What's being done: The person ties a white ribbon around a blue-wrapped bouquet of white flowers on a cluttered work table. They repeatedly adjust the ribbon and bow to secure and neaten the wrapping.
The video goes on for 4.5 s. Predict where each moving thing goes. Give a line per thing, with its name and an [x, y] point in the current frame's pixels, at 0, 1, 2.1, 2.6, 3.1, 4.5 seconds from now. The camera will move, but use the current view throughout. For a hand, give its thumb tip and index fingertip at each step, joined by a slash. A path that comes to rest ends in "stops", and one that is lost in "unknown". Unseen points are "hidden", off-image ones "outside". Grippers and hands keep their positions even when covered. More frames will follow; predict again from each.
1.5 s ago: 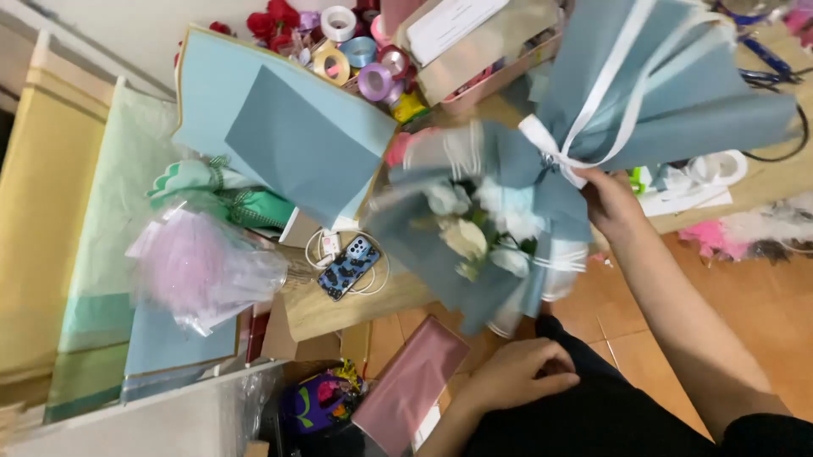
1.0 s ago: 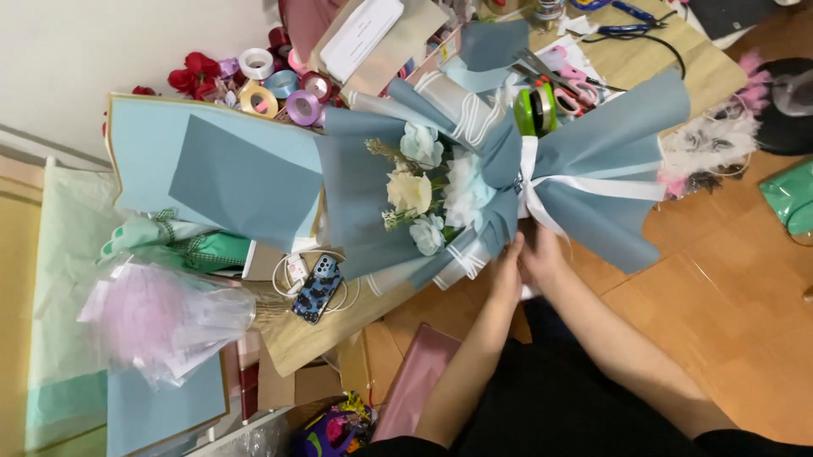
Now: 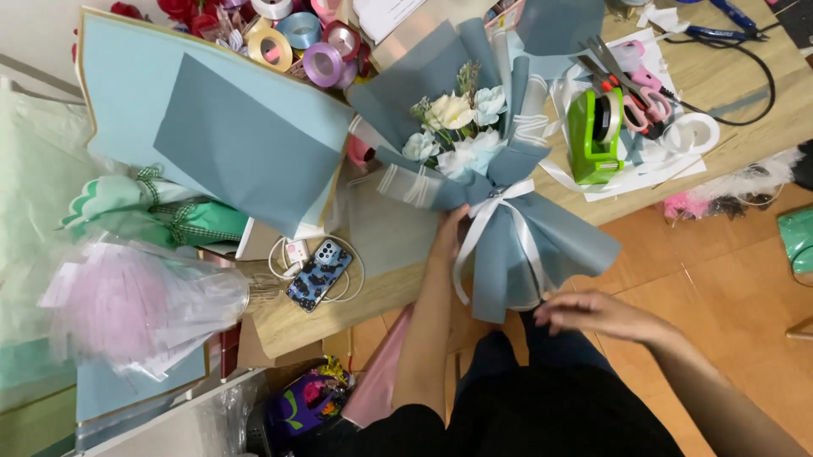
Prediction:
blue-wrapped bouquet of white flowers: [483, 171] [468, 185] [472, 184] [472, 179] stops
white ribbon: [495, 201] [481, 220] [515, 189] [497, 211] [497, 195] [467, 206]
left hand: [474, 205]/[463, 195] [477, 263]/[476, 257] [473, 217]/[471, 211] [466, 207]/[469, 212] [486, 204]/[475, 204] [450, 199]/[449, 195]
right hand: [550, 319]/[535, 321] [506, 253]/[502, 254] [532, 151]/[536, 160] [512, 223]/[507, 197] [523, 130]/[499, 143] [477, 196]/[483, 202]

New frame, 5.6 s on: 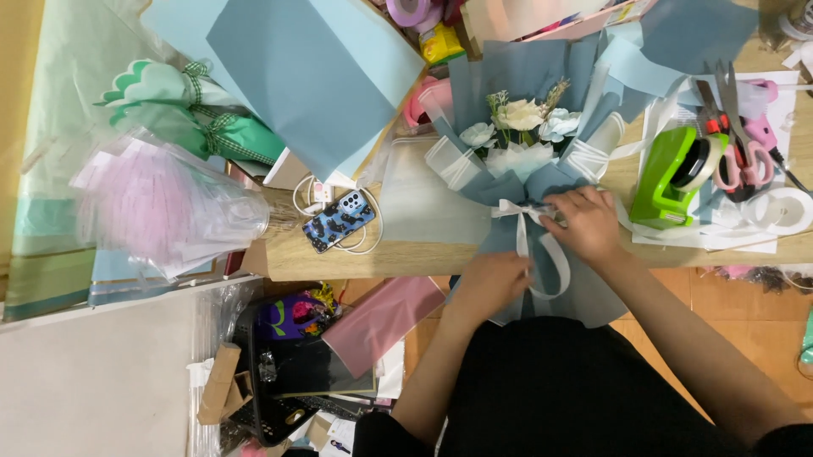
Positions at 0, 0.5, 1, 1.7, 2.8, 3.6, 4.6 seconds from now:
white ribbon: [526, 221] [538, 216] stops
left hand: [524, 282]/[527, 274] [524, 217]/[526, 213] [528, 216]/[526, 212] [527, 206]/[522, 207] [522, 202]/[514, 210] [519, 199]/[513, 206] [510, 203]/[503, 222]
right hand: [544, 218]/[547, 202] [554, 225]/[559, 216] [542, 223]/[543, 214] [555, 226]/[565, 225] [553, 213]/[565, 220] [539, 308]/[552, 308] [552, 198]/[560, 201]

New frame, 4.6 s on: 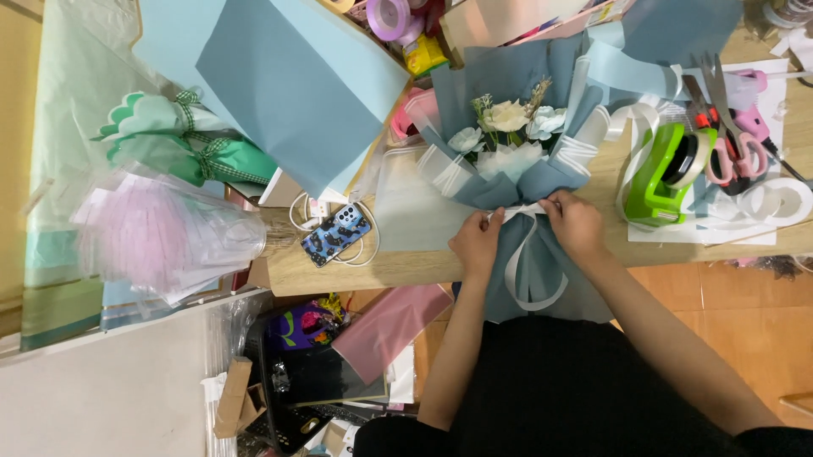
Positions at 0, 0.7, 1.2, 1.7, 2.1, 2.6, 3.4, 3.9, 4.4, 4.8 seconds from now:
white ribbon: [526, 216] [514, 218] [510, 211] [511, 214] [511, 214] [506, 214] [518, 219] [541, 221] [542, 220] [535, 214]
left hand: [500, 210]/[495, 228] [498, 209]/[494, 222] [492, 203]/[489, 219] [495, 212]/[494, 219] [495, 212]/[478, 214] [466, 231]/[470, 232] [555, 331]/[530, 342] [526, 202]/[543, 202] [544, 200]/[532, 202] [541, 194]/[527, 192]
right hand: [542, 202]/[551, 205] [517, 213]/[522, 211] [521, 205]/[524, 206] [520, 208]/[525, 210] [530, 214]/[527, 207] [515, 205]/[524, 207] [533, 222]/[545, 204] [553, 226]/[554, 217] [553, 234]/[548, 227] [542, 251]/[532, 236]

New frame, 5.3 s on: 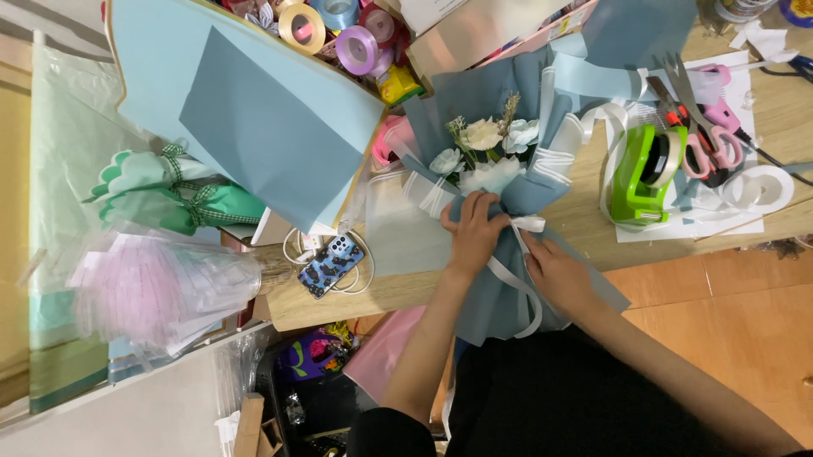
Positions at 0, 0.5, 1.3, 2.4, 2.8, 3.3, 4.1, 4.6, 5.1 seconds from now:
white ribbon: [518, 228] [517, 230] [496, 232] [493, 241] [506, 231] stops
left hand: [510, 218]/[503, 221] [510, 218]/[504, 223] [488, 229]/[481, 232] [483, 236]/[473, 235] [486, 246]/[475, 241] [505, 262]/[473, 243] [531, 273]/[524, 278] [537, 279]/[529, 278] [540, 280]/[533, 279]
right hand: [528, 257]/[522, 234] [531, 273]/[523, 249] [506, 227]/[507, 225] [502, 232]/[504, 229] [532, 230]/[533, 222] [537, 221]/[538, 215] [499, 220]/[510, 221] [501, 222]/[508, 225] [506, 215]/[514, 219]

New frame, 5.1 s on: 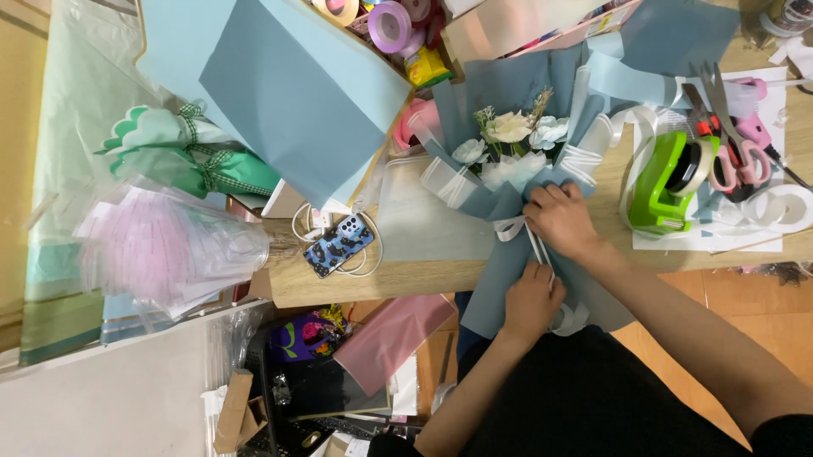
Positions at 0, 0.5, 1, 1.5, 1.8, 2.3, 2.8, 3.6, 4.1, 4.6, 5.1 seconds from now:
white ribbon: [525, 230] [526, 231] [542, 225] [544, 228] [543, 226] [542, 226] [548, 221] [532, 224] [530, 227] [532, 225] [516, 227]
left hand: [557, 277]/[549, 276] [564, 326]/[543, 327] [536, 214]/[529, 220] [535, 218]/[530, 221] [534, 215]/[529, 219] [530, 219]/[528, 221] [530, 212]/[524, 216] [516, 224]/[510, 227] [511, 218]/[511, 229] [509, 231]/[507, 228] [521, 239]/[504, 229]
right hand: [527, 210]/[535, 214] [592, 211]/[590, 208] [556, 209]/[557, 210] [555, 227]/[560, 223] [558, 215]/[566, 214] [557, 222]/[559, 215] [570, 205]/[575, 203] [538, 223]/[551, 216] [546, 238]/[554, 231] [563, 216]/[566, 217] [531, 226]/[536, 222]

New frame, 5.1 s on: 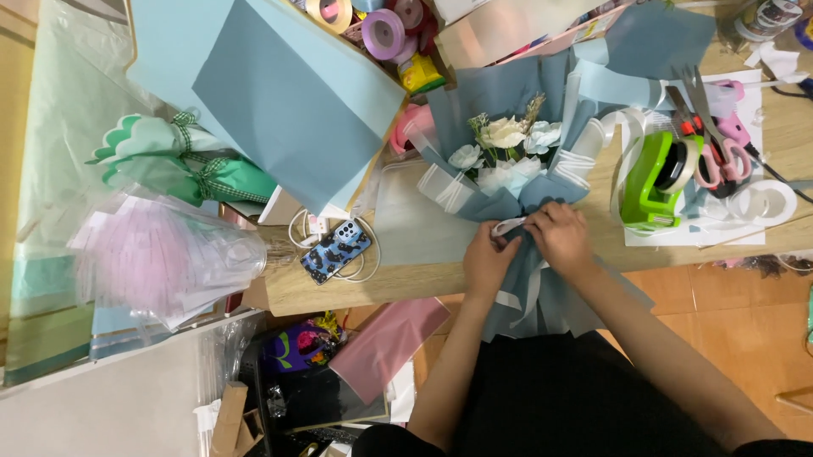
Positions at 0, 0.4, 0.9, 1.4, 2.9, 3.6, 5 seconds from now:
white ribbon: [513, 227] [515, 229] [520, 229] [528, 224] [533, 223] [525, 226] [536, 238]
left hand: [519, 238]/[502, 229] [518, 234]/[511, 232] [520, 220]/[514, 228] [517, 225]/[504, 219] [480, 239]/[469, 231] [488, 261]/[484, 239] [546, 222]/[547, 220]
right hand: [527, 226]/[532, 222] [529, 216]/[532, 220] [532, 213]/[534, 219] [545, 233]/[559, 213] [599, 226]/[588, 220] [559, 282]/[563, 273] [545, 260]/[547, 246]

